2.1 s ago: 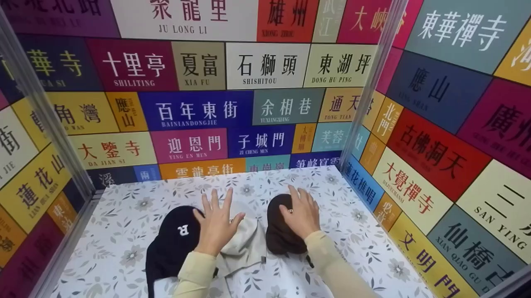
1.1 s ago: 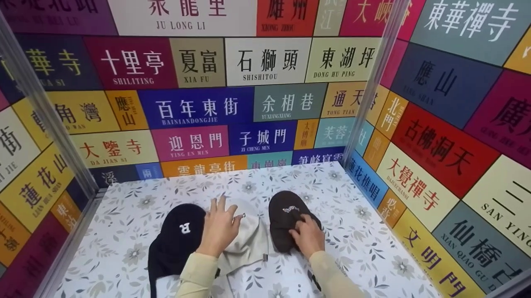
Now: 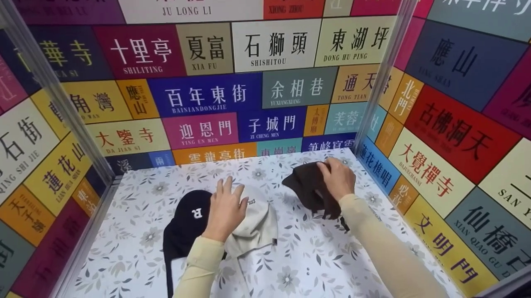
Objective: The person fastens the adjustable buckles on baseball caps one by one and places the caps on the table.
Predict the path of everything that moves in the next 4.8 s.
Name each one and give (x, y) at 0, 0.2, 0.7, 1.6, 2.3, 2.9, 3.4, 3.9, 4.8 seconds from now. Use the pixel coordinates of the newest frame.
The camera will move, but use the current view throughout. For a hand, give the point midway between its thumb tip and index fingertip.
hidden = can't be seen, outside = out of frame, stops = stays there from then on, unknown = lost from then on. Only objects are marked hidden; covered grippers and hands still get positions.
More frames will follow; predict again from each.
dark brown baseball cap: (313, 190) (312, 189) (298, 190) (274, 217) (275, 215) stops
left hand: (250, 188) (252, 187) (259, 180) (257, 195) (252, 196) (255, 194) (256, 194) (259, 195) (256, 202)
right hand: (326, 162) (324, 160) (304, 159) (266, 183) (296, 181) (301, 223) (296, 219) (293, 218) (300, 212)

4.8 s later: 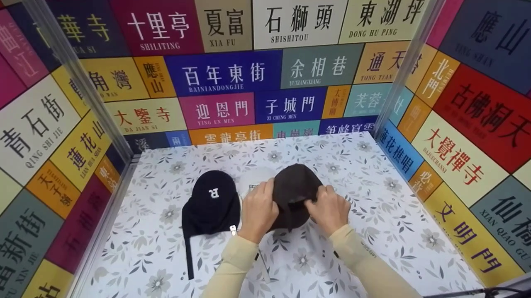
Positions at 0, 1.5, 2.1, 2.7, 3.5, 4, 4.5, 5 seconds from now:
dark brown baseball cap: (295, 195) (285, 196) (283, 198) stops
left hand: (276, 184) (305, 212) (307, 219) (312, 219) (316, 201) (316, 193) (309, 184) (307, 187)
right hand: (319, 195) (310, 191) (316, 182) (324, 175) (323, 176) stops

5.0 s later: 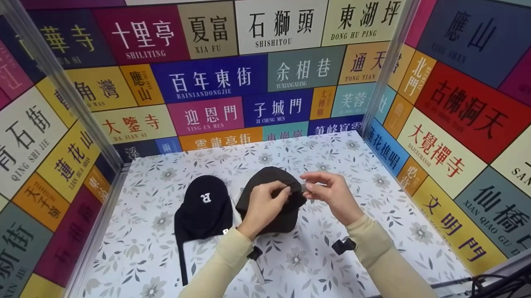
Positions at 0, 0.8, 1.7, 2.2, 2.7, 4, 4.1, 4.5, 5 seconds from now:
left hand: (295, 186) (295, 189) (289, 195) (289, 195) (288, 191) (292, 195) (295, 196) stops
right hand: (309, 178) (304, 184) (297, 187) stops

